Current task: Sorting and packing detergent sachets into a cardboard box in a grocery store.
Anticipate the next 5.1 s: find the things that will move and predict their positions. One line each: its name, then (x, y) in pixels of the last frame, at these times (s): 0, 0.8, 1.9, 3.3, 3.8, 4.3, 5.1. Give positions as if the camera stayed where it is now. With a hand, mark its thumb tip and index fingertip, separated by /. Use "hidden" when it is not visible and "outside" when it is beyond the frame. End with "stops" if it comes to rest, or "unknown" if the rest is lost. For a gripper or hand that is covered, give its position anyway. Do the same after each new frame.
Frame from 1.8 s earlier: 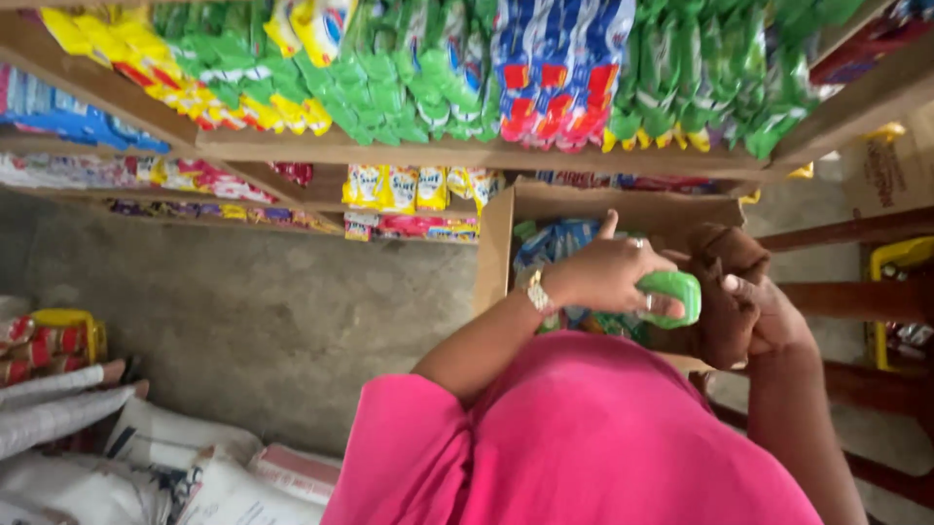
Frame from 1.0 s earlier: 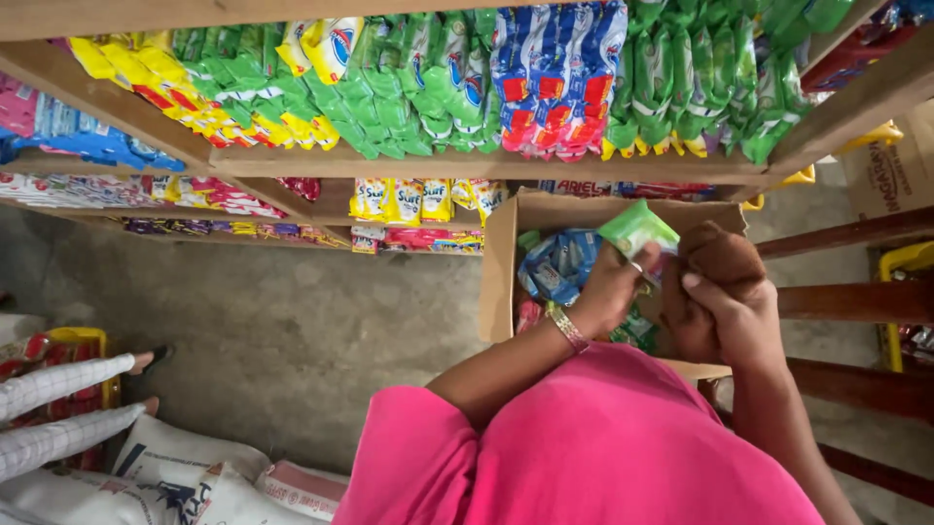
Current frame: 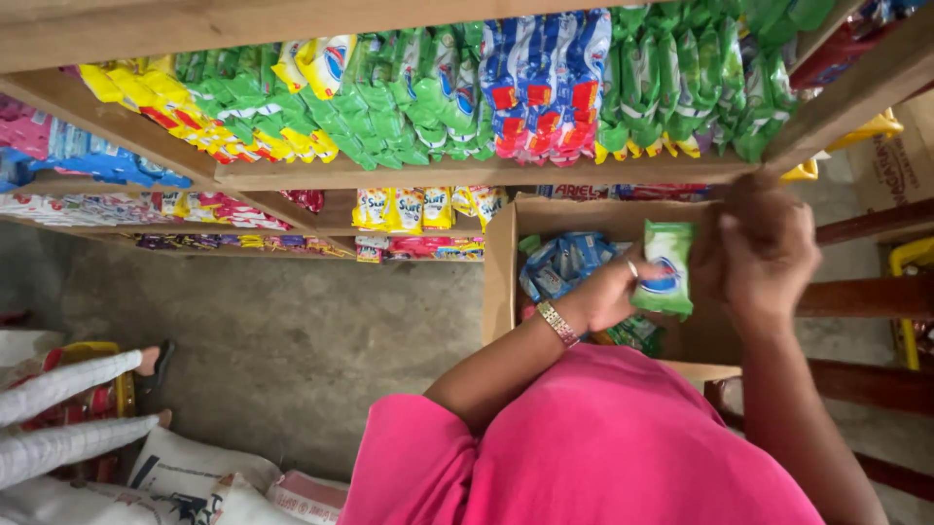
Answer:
brown cloth: (741, 222) (726, 257) (834, 208) (680, 362) (678, 372) (691, 352) (697, 312)
green detergent sachet: (665, 268) (670, 249) (774, 147) hidden hidden hidden hidden
left hand: (655, 269)/(666, 251) (683, 276)/(636, 190) (755, 135)/(781, 159) (579, 321)/(570, 326) (576, 268)/(534, 262) (422, 366)/(420, 358) (609, 267)/(616, 259)
right hand: (732, 229)/(747, 215) (718, 262)/(736, 245) (826, 224)/(844, 176) (680, 370)/(680, 344) (668, 375)/(688, 367) (682, 356)/(696, 346) (692, 316)/(694, 295)

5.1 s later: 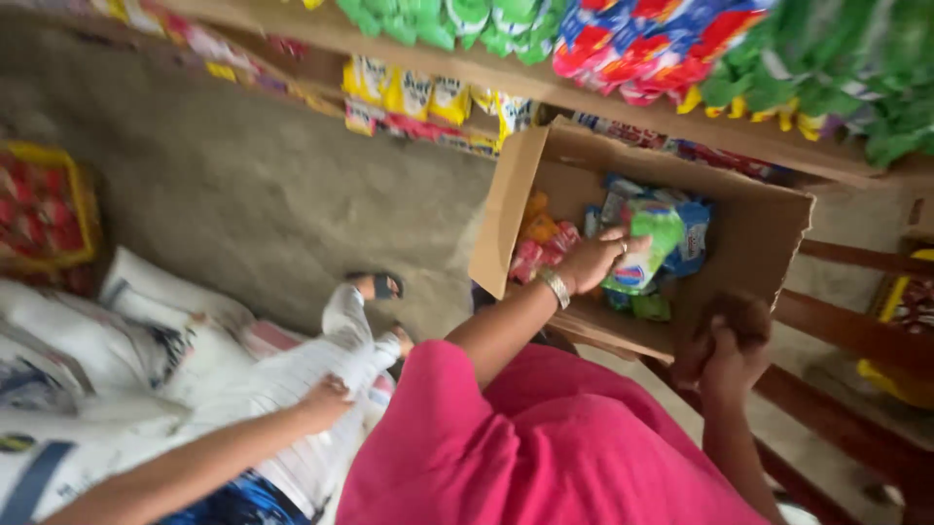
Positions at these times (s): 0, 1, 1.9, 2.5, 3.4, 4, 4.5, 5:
brown cloth: (725, 325) (730, 284) (781, 272) (822, 266) (756, 338) (822, 291) (758, 314) (835, 294)
pair of green detergent sachets: (644, 246) (661, 242) (667, 298) (712, 298) (715, 233) (711, 369) (669, 355) (709, 304)
left hand: (639, 245)/(649, 232) (622, 223)/(711, 238) (656, 297)/(644, 306) (696, 326)/(703, 312) (723, 263)/(734, 255) (716, 301)/(733, 295) (701, 262)/(717, 276) (709, 261)/(731, 270)
right hand: (718, 328)/(730, 305) (713, 283)/(733, 265) (753, 282)/(776, 261) (797, 273)/(817, 262) (747, 344)/(788, 325) (814, 286)/(849, 290) (758, 311)/(785, 307) (806, 313)/(857, 299)

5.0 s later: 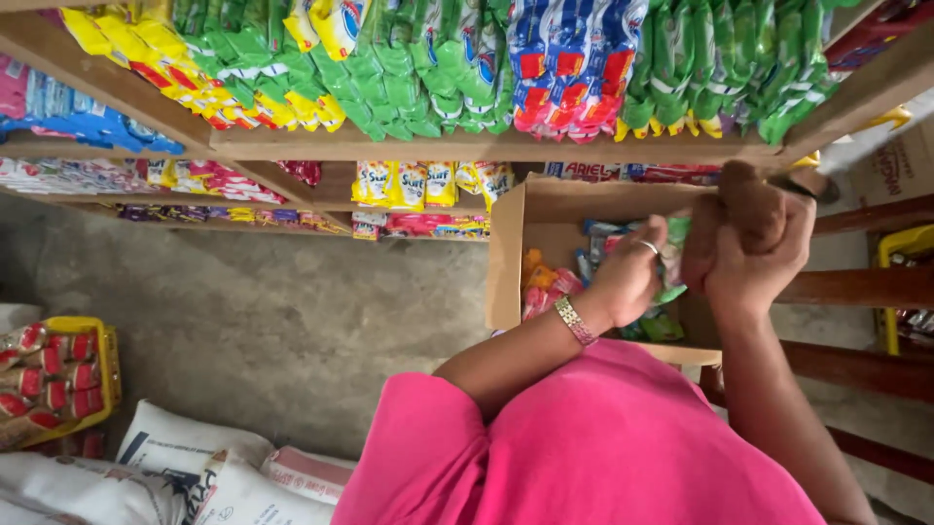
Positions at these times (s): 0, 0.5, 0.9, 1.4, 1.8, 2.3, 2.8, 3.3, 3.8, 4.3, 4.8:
brown cloth: (741, 213) (737, 264) (696, 312) (685, 325) (683, 321) (701, 248) (649, 220) (704, 241) (719, 247) (722, 229) (702, 220)
pair of green detergent sachets: (671, 258) (614, 247) (588, 242) (569, 238) (591, 233) (632, 247) (571, 277) (651, 229) (667, 191) (645, 222) (628, 229)
left hand: (658, 223)/(676, 226) (659, 211)/(653, 201) (585, 262)/(577, 269) (590, 239)/(573, 235) (596, 226)/(585, 226) (627, 237)/(643, 242) (614, 233)/(641, 238) (626, 208)/(660, 182) (622, 156)/(674, 121) (652, 233)/(641, 279) (649, 253)/(665, 227)
right hand: (731, 234)/(754, 210) (732, 261)/(745, 234) (697, 308)/(707, 300) (676, 331)/(695, 326) (672, 321)/(689, 313) (697, 250)/(724, 221) (641, 233)/(656, 217) (684, 251)/(719, 219) (721, 255)/(722, 245) (711, 244)/(712, 230) (689, 223)/(703, 204)

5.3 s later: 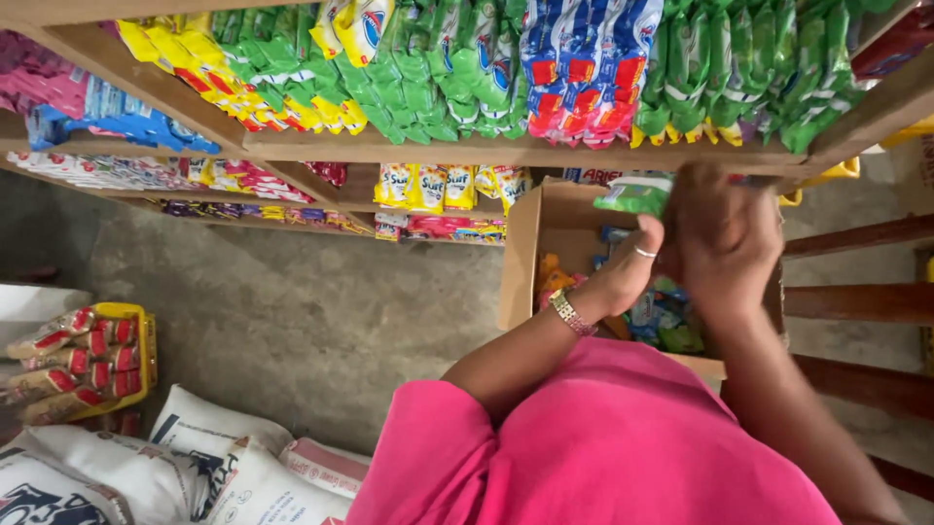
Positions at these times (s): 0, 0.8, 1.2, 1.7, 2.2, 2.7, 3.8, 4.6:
brown cloth: (703, 213) (778, 205) (756, 238) (745, 245) (767, 306) (762, 306) (805, 298) (733, 85)
pair of green detergent sachets: (636, 197) (657, 207) (688, 213) (672, 227) (676, 207) (716, 211) (776, 233) (684, 50)
left hand: (643, 223)/(671, 220) (616, 182)/(687, 173) (614, 176)/(689, 170) (621, 182)/(660, 184) (645, 191)/(653, 170) (731, 286)/(755, 224) (712, 267)/(717, 241) (669, 95)/(653, 50)
right hand: (681, 212)/(720, 204) (757, 212)/(793, 187) (756, 228)/(765, 222) (718, 253)/(746, 244) (736, 303)/(724, 250) (733, 316)/(730, 284) (806, 281)/(806, 259) (722, 84)/(738, 51)

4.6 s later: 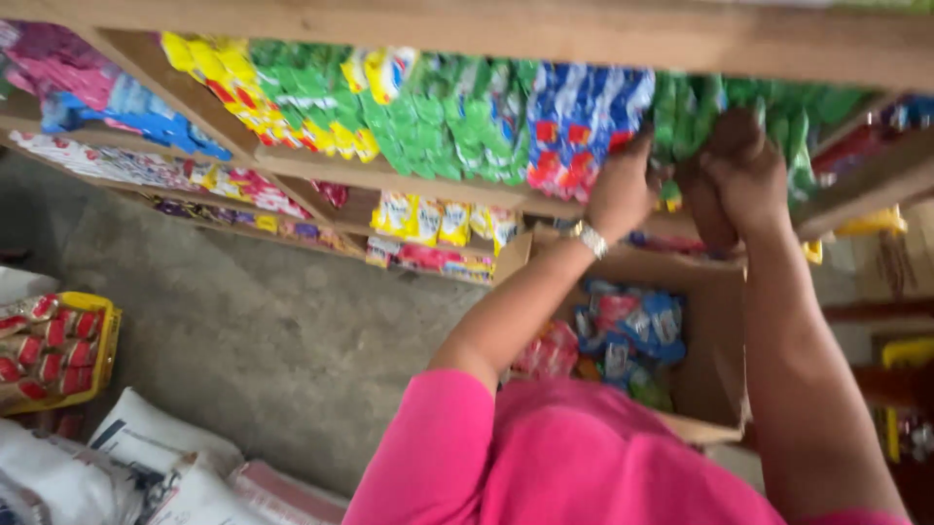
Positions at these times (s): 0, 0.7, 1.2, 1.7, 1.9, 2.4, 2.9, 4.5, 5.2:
brown cloth: (722, 168) (720, 157) (704, 178) (703, 392) (686, 404) (693, 394) (695, 397) (679, 360) (708, 372)
pair of green detergent sachets: (682, 131) (691, 110) (703, 104) hidden hidden hidden hidden hidden hidden
blue Bioderm sachets: (617, 359) (617, 359) (617, 359) (617, 359) (617, 359) (612, 358) (554, 293) (642, 401) (646, 343)
left hand: (665, 168)/(654, 127) (665, 141)/(687, 111) (685, 140)/(738, 98) (702, 238)/(724, 223) (622, 340)/(618, 337) (616, 357)/(598, 347) (548, 305)/(537, 299) (652, 432)/(662, 421) (633, 390)/(653, 358)
right hand: (712, 165)/(728, 140) (719, 149)/(723, 132) (702, 181)/(702, 153) (702, 384)/(700, 375) (685, 402)/(686, 387) (682, 393)/(696, 394) (684, 397)/(704, 385) (673, 362)/(687, 338) (714, 373)/(714, 350)

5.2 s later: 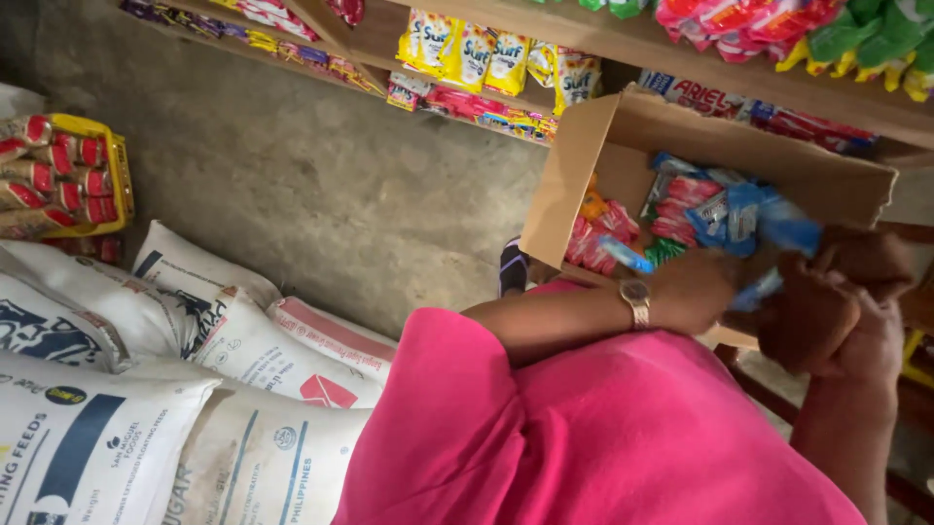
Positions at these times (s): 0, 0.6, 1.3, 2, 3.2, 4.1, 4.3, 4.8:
brown cloth: (832, 292) (812, 272) outside (818, 287) (892, 247) (898, 224) (887, 240) (894, 256)
blue Bioderm sachets: (766, 255) (806, 212) (793, 276) (858, 176) (801, 184) (754, 203) (838, 199) (806, 191)
left hand: (724, 304)/(760, 269) (765, 220)/(782, 244) (782, 244)/(770, 265) (833, 121)/(870, 140) (814, 192)/(830, 156) (763, 195)/(776, 212) (828, 197)/(836, 222) (811, 214)/(807, 196)
right hand: (841, 294)/(850, 266) (815, 259)/(829, 263) (904, 207)/(930, 235) (808, 286)/(828, 215) (876, 227)/(918, 230) (861, 210)/(911, 214) (839, 223)/(894, 235) (855, 248)/(890, 256)

